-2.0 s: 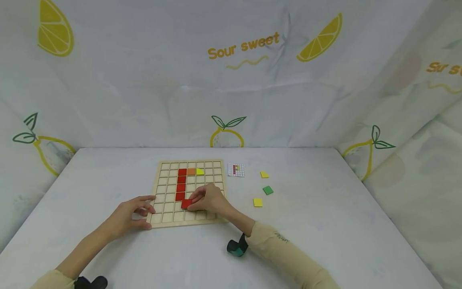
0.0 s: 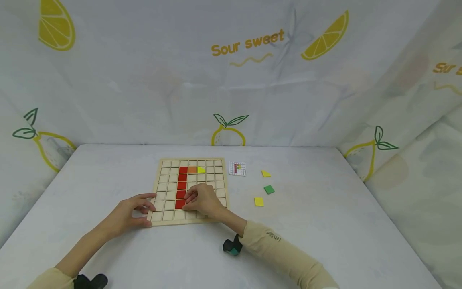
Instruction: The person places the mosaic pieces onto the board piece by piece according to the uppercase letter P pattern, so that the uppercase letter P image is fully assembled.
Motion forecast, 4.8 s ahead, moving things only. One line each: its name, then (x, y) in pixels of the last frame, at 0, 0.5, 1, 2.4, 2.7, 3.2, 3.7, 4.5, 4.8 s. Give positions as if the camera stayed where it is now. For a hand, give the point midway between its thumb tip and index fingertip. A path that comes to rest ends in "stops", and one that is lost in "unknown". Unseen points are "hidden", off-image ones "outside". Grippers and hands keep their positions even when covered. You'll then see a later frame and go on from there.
green square tile: (269, 189) (269, 189) (269, 189) (267, 190) (267, 190) (272, 187) (273, 186) (267, 181) (259, 182)
right hand: (188, 207) (190, 206) (204, 199) (276, 185) (274, 191) (278, 187) (282, 186) (276, 183) (268, 183)

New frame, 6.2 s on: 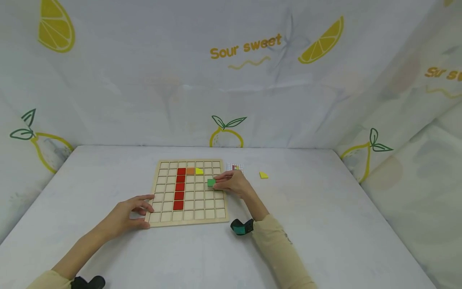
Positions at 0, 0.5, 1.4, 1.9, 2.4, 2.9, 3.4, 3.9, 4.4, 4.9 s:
green square tile: (212, 183) (197, 184) (191, 186) stops
right hand: (219, 183) (204, 184) (199, 187) (199, 187) (199, 187) (217, 181) (262, 167) (269, 170) (266, 177) (265, 176)

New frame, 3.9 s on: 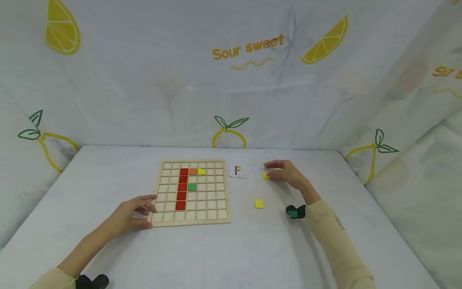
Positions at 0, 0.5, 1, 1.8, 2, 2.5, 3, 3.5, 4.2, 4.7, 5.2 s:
yellow quarter-circle tile: (266, 177) (262, 177) (262, 175) (261, 176) (256, 176) (242, 178) (226, 179) (211, 183) (204, 184) stops
right hand: (272, 171) (268, 178) (268, 177) (267, 177) (263, 177) (248, 178) (232, 181) (215, 184) (209, 186) stops

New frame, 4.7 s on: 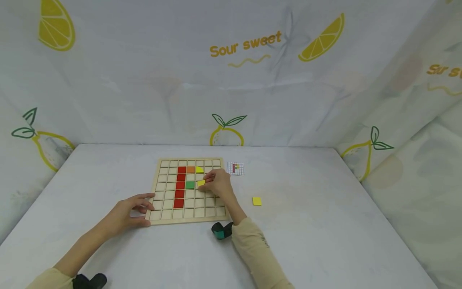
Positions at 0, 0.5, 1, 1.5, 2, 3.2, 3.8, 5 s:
yellow square tile: (257, 201) (257, 201) (257, 201) (257, 201) (257, 201) (257, 201) (257, 200) (263, 193)
right hand: (206, 185) (207, 184) (207, 184) (212, 181) (238, 178) (264, 198) (265, 202) (272, 194)

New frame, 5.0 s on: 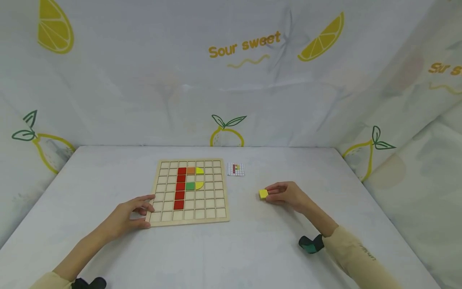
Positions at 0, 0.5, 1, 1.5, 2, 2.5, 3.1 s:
yellow square tile: (263, 193) (262, 187) (242, 183) (222, 176) (207, 174) (203, 177) (200, 177)
right hand: (273, 194) (271, 189) (250, 183) (231, 176) (216, 174) (210, 176) (209, 176)

